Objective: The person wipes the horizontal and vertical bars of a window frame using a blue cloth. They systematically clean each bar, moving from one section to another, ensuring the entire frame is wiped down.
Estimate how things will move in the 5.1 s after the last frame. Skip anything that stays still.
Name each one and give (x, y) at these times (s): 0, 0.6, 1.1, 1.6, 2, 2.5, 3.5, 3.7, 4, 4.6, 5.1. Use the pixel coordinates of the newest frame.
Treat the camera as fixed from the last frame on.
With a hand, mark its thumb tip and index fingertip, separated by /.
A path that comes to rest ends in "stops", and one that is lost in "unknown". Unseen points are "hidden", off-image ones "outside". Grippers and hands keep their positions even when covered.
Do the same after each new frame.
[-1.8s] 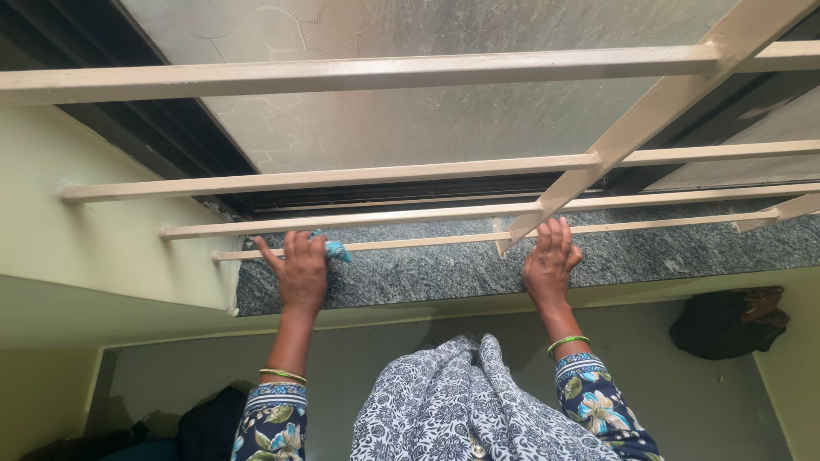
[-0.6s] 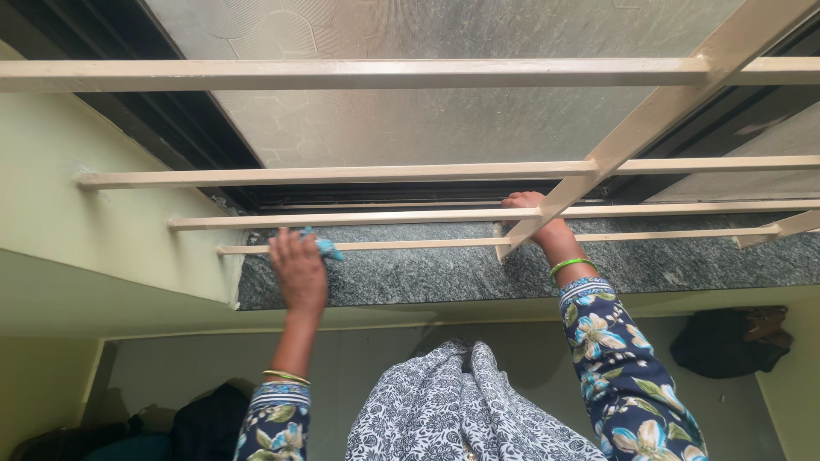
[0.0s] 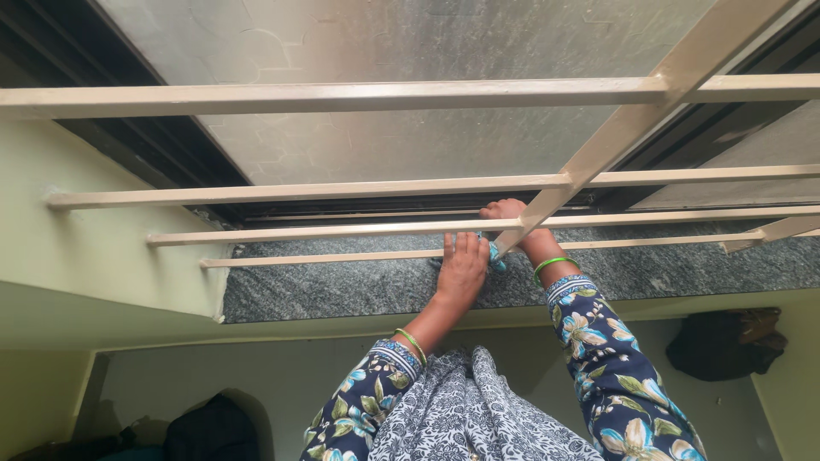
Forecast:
blue patterned cloth: (487, 252) (447, 251) (361, 250) (342, 252) (411, 256) (490, 251) (339, 253) (419, 254) (488, 248) (463, 245) (382, 243)
left hand: (478, 259)/(481, 236) (435, 259)/(439, 236) (345, 254)/(347, 236) (330, 256)/(329, 242) (394, 267)/(397, 243) (480, 256)/(481, 238) (326, 252)/(324, 248) (404, 256)/(405, 250) (478, 252)/(476, 243) (451, 244)/(451, 236) (369, 243)/(367, 231)
right hand: (491, 226)/(489, 219) (507, 223)/(509, 218) (524, 226)/(521, 224) (578, 273)/(581, 271) (593, 284)/(595, 272) (533, 261)/(523, 243) (534, 263)/(525, 247) (536, 261)/(526, 246) (532, 257)/(525, 241) (533, 257)/(525, 240) (528, 254)/(520, 237)

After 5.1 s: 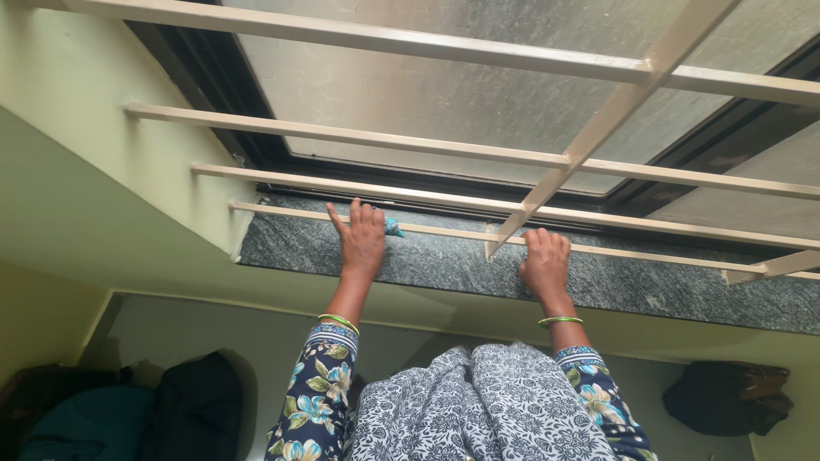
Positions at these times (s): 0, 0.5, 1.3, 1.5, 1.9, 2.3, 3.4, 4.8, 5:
blue patterned cloth: (388, 227) (308, 209) (289, 226) (295, 224) (359, 241) (352, 242) (288, 210) (401, 227) (430, 234)
left hand: (376, 224)/(376, 213) (299, 206)/(295, 195) (289, 244)/(278, 222) (304, 239)/(281, 214) (352, 257)/(348, 228) (343, 239)/(340, 231) (297, 238)/(278, 217) (415, 272)/(392, 238) (443, 278)/(421, 243)
right hand: (531, 258)/(524, 239) (548, 253)/(546, 236) (552, 256)/(560, 235) (549, 259)/(554, 237) (493, 270)/(495, 257) (386, 261)/(382, 253) (287, 247)/(284, 218) (386, 259)/(388, 227) (412, 265)/(417, 233)

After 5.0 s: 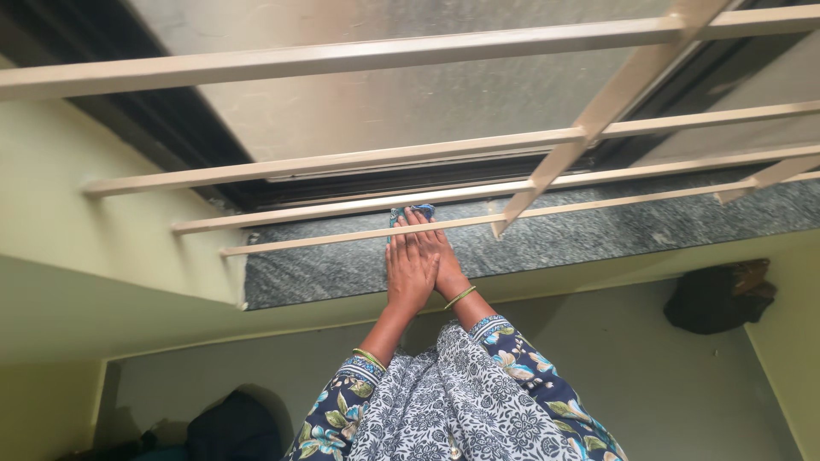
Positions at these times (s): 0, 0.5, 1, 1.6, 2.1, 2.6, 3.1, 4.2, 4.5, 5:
blue patterned cloth: (413, 215) (466, 209) (470, 227) (496, 232) (517, 205) (515, 191) (510, 191) (550, 186) (580, 180) (615, 179)
left hand: (438, 255)/(407, 227) (489, 251)/(458, 220) (507, 264)/(468, 237) (551, 272)/(507, 243) (560, 245)/(522, 217) (555, 233)/(520, 206) (546, 231)/(513, 201) (587, 230)/(552, 197) (616, 224)/(580, 193) (651, 220)/(615, 188)
right hand: (403, 251)/(400, 218) (456, 246)/(453, 213) (468, 260)/(459, 230) (496, 259)/(487, 239) (513, 241)/(507, 212) (515, 229)/(507, 200) (502, 223)/(503, 191) (548, 217)/(545, 186) (578, 211)/(575, 179) (609, 213)/(610, 176)

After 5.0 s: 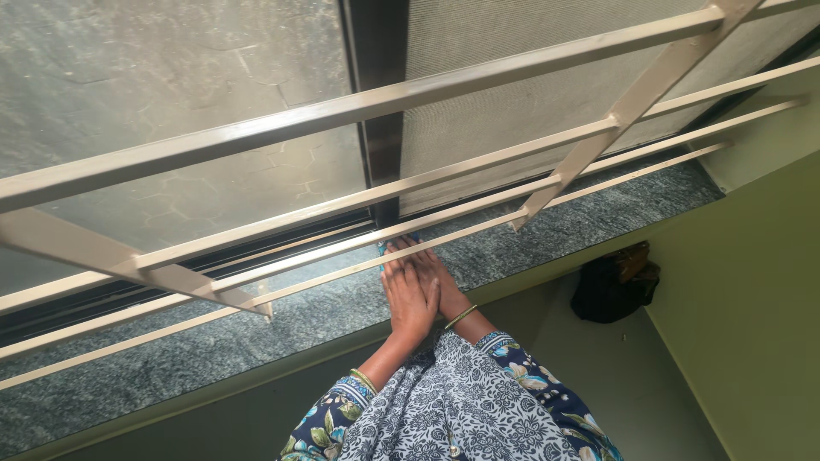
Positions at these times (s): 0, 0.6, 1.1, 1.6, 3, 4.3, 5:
blue patterned cloth: (398, 246) (442, 223) (473, 207) (475, 209) (438, 173) (460, 165) (446, 171)
left hand: (437, 280)/(401, 254) (476, 262)/(445, 232) (503, 249)/(474, 217) (502, 254)/(475, 220) (316, 190)/(310, 217) (289, 186)/(286, 208) (284, 191)/(283, 215)
right hand: (399, 280)/(391, 244) (440, 256)/(432, 226) (465, 242)/(462, 212) (468, 246)/(466, 216) (429, 195)/(433, 170) (441, 185)/(441, 156) (423, 192)/(428, 161)

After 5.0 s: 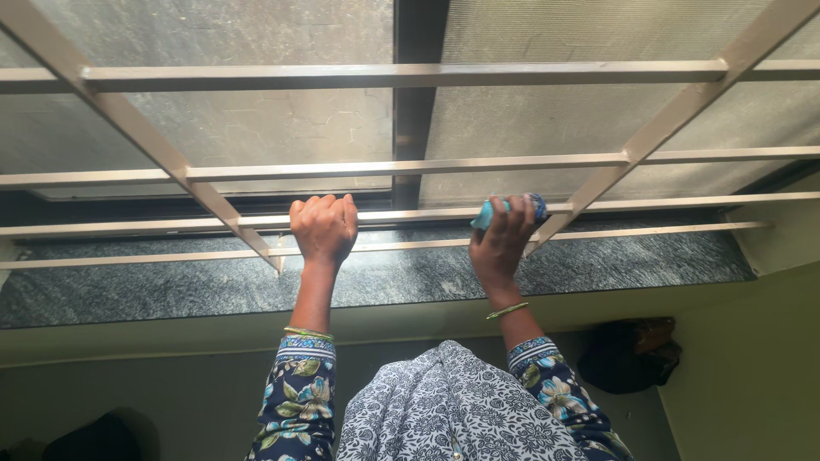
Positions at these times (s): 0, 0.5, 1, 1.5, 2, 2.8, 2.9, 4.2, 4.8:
blue patterned cloth: (509, 213) (405, 209) (332, 203) (305, 206) (320, 205) (530, 204) (534, 204) (519, 162) (382, 176)
left hand: (350, 196)/(343, 217) (349, 193)/(341, 209) (282, 184)/(272, 169) (278, 149)/(261, 159) (272, 144)/(259, 156) (264, 140)/(262, 152) (263, 140)/(261, 152) (258, 152)/(256, 164) (260, 164)/(254, 174)
right hand: (480, 227)/(493, 199) (387, 232)/(381, 197) (312, 238)/(299, 203) (267, 251)/(253, 228) (316, 231)/(293, 200) (503, 223)/(517, 190) (506, 223)/(521, 190) (481, 172)/(495, 142) (358, 201)/(351, 159)

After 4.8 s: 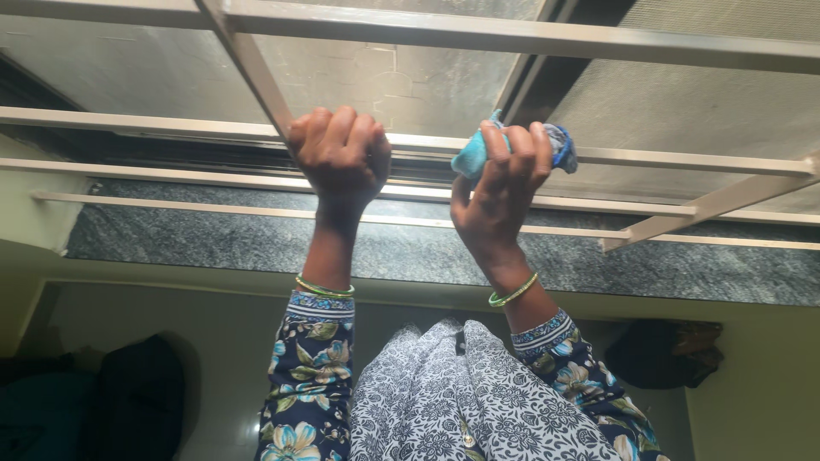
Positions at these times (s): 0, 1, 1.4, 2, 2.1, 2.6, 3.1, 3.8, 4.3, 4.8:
blue patterned cloth: (512, 150) (419, 143) (428, 144) (561, 163) (585, 167) (688, 176) (781, 187) (727, 184) (561, 175) (454, 157)
left hand: (380, 121)/(368, 131) (397, 174)/(373, 117) (402, 173)/(383, 111) (408, 142)/(392, 153) (405, 144)/(392, 153) (370, 156)/(364, 175) (373, 166)/(368, 185) (389, 151)/(380, 167) (400, 147)/(390, 156) (411, 163)/(399, 133)
right hand: (470, 174)/(487, 125) (374, 174)/(380, 128) (386, 172)/(385, 133) (531, 179)/(536, 145) (549, 181)/(562, 148) (636, 190)/(666, 155) (713, 194)/(768, 166) (654, 190)/(711, 167) (508, 189)/(542, 156) (421, 178)/(422, 145)

